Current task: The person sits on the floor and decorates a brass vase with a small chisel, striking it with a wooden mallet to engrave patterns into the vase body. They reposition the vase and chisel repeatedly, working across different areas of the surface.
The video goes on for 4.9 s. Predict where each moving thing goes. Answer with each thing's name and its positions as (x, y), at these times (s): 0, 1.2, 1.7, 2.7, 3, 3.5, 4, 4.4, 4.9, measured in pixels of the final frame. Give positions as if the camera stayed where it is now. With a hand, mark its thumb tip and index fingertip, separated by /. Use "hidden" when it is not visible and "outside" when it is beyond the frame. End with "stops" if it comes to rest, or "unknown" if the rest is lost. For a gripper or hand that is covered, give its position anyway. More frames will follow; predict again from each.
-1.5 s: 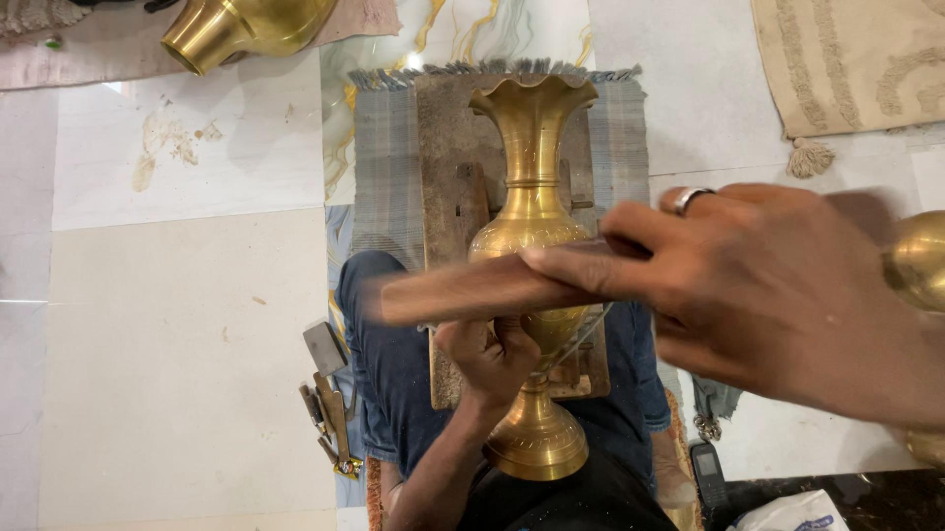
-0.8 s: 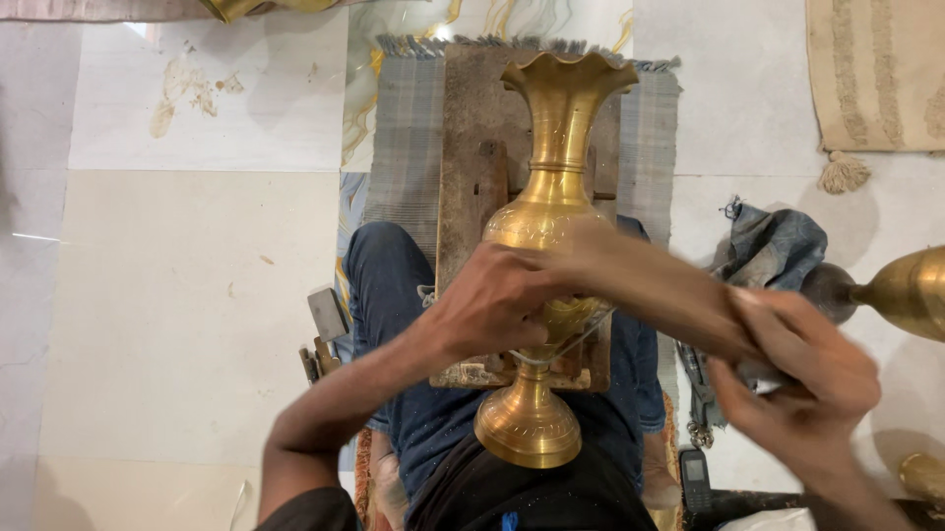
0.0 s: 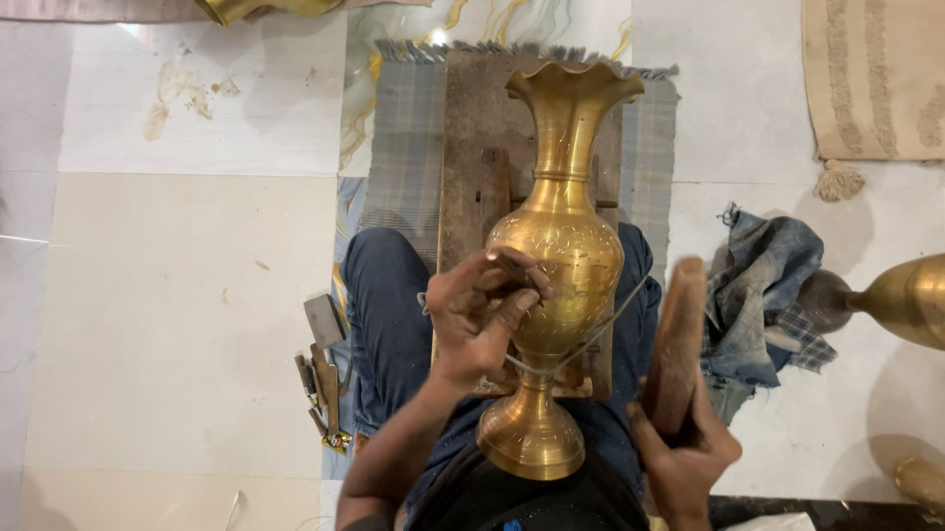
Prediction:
wooden mallet stick: (676, 351) (620, 227) (655, 357) (648, 396) (717, 414) (659, 329) (609, 299) (622, 267) (722, 353)
small metal chisel: (515, 270) (483, 269) (615, 309) (613, 341) (612, 331) (549, 277) (554, 284) (557, 289) (607, 312)
left hand: (536, 285)/(541, 261) (505, 285)/(496, 259) (569, 300)/(630, 302) (600, 319)/(611, 334) (569, 301)/(630, 325) (542, 285)/(556, 267) (522, 299)/(543, 293) (534, 303)/(570, 276) (566, 309)/(620, 306)
right hand: (632, 406)/(679, 358) (647, 293)/(660, 216) (622, 406)/(642, 372) (635, 404)/(659, 399) (649, 412)/(681, 404) (639, 392)/(678, 333) (707, 371)/(667, 284) (709, 328)/(699, 266) (688, 400)/(720, 360)

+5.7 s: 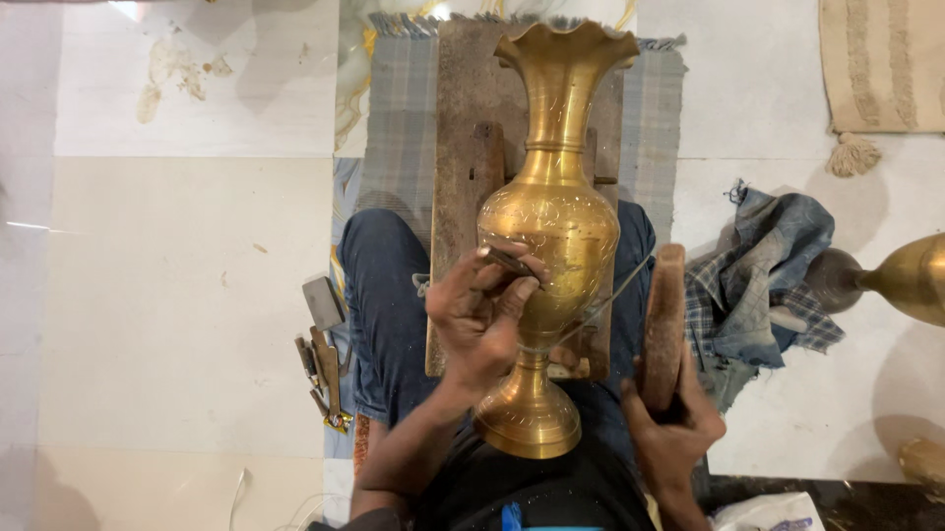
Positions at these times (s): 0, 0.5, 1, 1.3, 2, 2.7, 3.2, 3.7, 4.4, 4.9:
wooden mallet stick: (663, 333) (536, 280) (593, 291) (570, 292) (655, 327) (708, 339) (715, 370) (696, 364) (765, 308) (680, 288)
small metal chisel: (509, 263) hidden hidden hidden (636, 218) (649, 266) (642, 282) (641, 282) (636, 230) (631, 230)
left hand: (528, 273)/(526, 246) (515, 292)/(523, 283) (530, 302)/(529, 297) (529, 296)/(530, 277) (589, 223)/(657, 204) (619, 247)/(640, 273) (610, 270)/(622, 288) (608, 271)/(615, 286) (595, 224)/(646, 220) (575, 228)/(645, 214)
right hand: (628, 381)/(678, 338) (642, 307)/(588, 254) (666, 300)/(540, 270) (698, 331)/(631, 284) (624, 382)/(660, 333) (668, 368)/(713, 347) (663, 378)/(702, 369) (672, 394)/(716, 374) (723, 362)/(765, 313) (655, 354)/(698, 293)

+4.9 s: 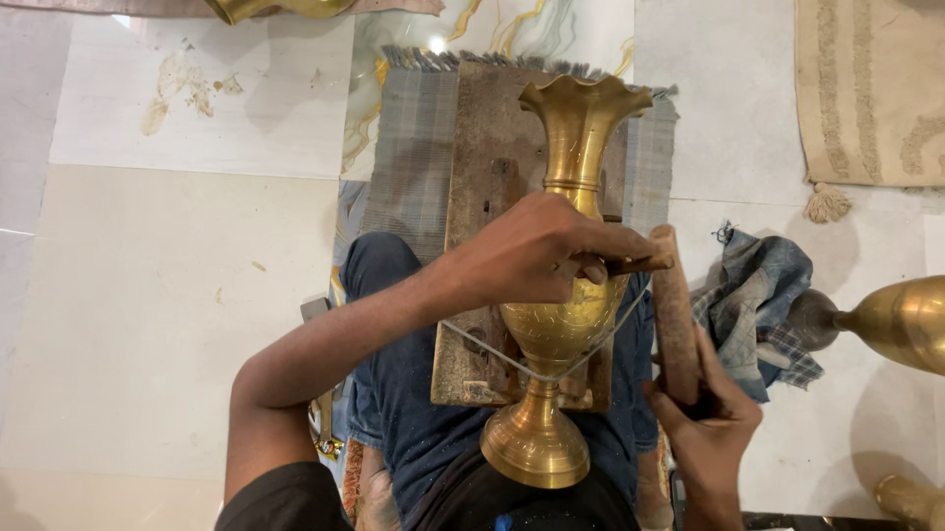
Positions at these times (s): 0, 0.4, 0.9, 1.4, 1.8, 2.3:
wooden mallet stick: (675, 322) (716, 348) (751, 386) (719, 412) (711, 386) (769, 368)
small metal chisel: (635, 265) (640, 273) (643, 293) (635, 317) (641, 292) (637, 283)
left hand: (580, 260)/(649, 252) (604, 266)/(662, 263) (600, 273)/(643, 286) (608, 299)/(623, 320) (602, 277)/(659, 292) (591, 272)/(648, 277)
right hand: (651, 385)/(692, 327) (709, 399)/(759, 367) (694, 420)/(736, 394) (686, 438)/(736, 414) (666, 423)/(715, 390) (720, 408)/(760, 378)

